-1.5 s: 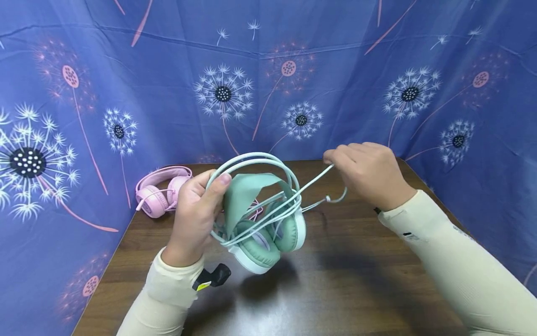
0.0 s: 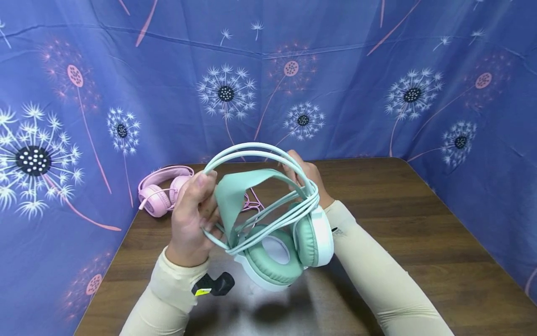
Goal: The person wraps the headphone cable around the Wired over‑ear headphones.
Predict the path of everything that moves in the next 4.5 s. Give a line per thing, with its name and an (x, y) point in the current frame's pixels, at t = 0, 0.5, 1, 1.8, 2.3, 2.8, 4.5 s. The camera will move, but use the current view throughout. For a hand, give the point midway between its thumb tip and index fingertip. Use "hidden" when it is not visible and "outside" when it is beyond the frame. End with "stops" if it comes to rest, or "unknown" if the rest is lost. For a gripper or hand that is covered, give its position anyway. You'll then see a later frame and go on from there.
mint green headphones: (269, 217) (266, 201) (255, 189) (238, 174) (252, 190) (272, 218) (365, 173)
left hand: (206, 191) (198, 186) (189, 189) (195, 179) (219, 173) (226, 184) (270, 210)
right hand: (287, 162) (244, 194) (225, 223) (238, 253) (284, 224) (331, 183) (384, 168)

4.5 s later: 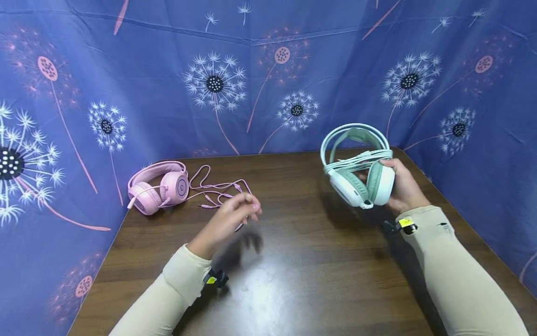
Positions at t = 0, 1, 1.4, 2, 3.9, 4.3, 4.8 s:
mint green headphones: (358, 168) (377, 163) (378, 167) stops
pink headphones: (159, 187) (159, 187) (159, 187) (159, 187) hidden (162, 182) (165, 152)
left hand: (261, 207) (263, 231) stops
right hand: (379, 160) (405, 165) unknown

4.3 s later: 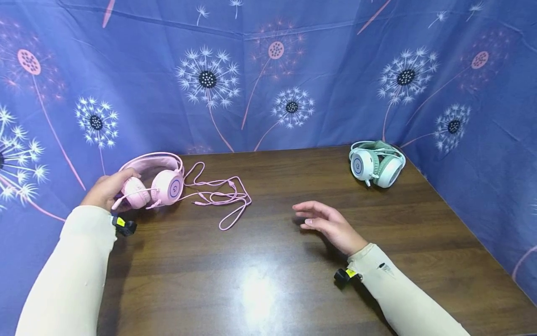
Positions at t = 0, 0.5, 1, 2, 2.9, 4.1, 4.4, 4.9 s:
pink headphones: (153, 181) (155, 151) (188, 133) (234, 161) (207, 164) (203, 184) (215, 192) (231, 208)
left hand: (140, 178) (134, 145) (166, 140) (182, 143) (147, 143) (156, 140) (176, 143) (197, 159)
right hand: (306, 216) (301, 206) (279, 175) (264, 186) (307, 171) (293, 216) (270, 203) (265, 201)

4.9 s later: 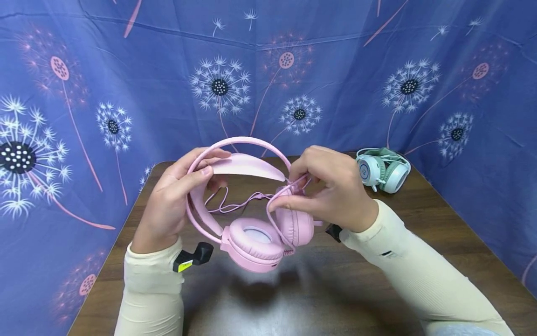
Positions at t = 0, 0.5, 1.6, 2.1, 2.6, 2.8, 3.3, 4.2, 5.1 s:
pink headphones: (252, 205) (255, 213) (265, 206) (258, 186) (237, 162) (230, 157) (233, 158) (214, 154) (252, 210)
left hand: (220, 158) (223, 160) (207, 147) (190, 141) (158, 139) (159, 140) (169, 138) (169, 134) (215, 154)
right hand: (287, 196) (303, 189) (284, 186) (244, 214) (234, 240) (229, 245) (243, 255) (272, 246) (320, 157)

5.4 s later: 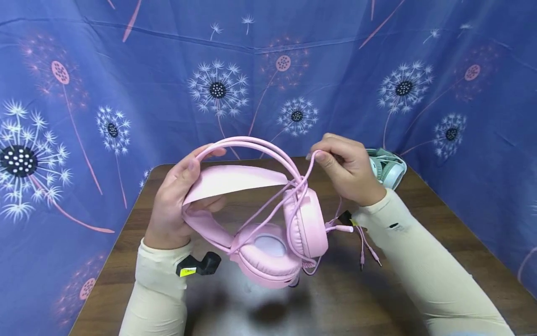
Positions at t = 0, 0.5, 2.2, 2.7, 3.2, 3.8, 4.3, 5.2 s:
pink headphones: (260, 213) (261, 212) (265, 186) (244, 167) (241, 162) (231, 161) (266, 207) (265, 193)
left hand: (212, 155) (212, 157) (211, 144) (193, 140) (179, 139) (174, 138) (231, 154) (227, 151)
right hand: (316, 156) (291, 177) (247, 198) (241, 250) (260, 263) (246, 259) (317, 182) (345, 182)

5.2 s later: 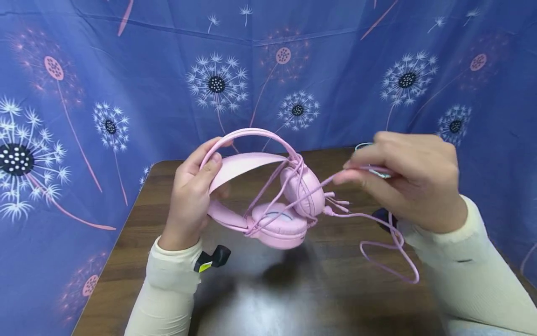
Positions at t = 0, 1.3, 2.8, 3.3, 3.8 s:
pink headphones: (267, 189) (274, 215) (272, 253) (251, 162) (255, 213)
left hand: (227, 147) (233, 157) (234, 186) (199, 145) (233, 180)
right hand: (349, 177) (330, 153) (320, 168) (253, 241) (303, 243)

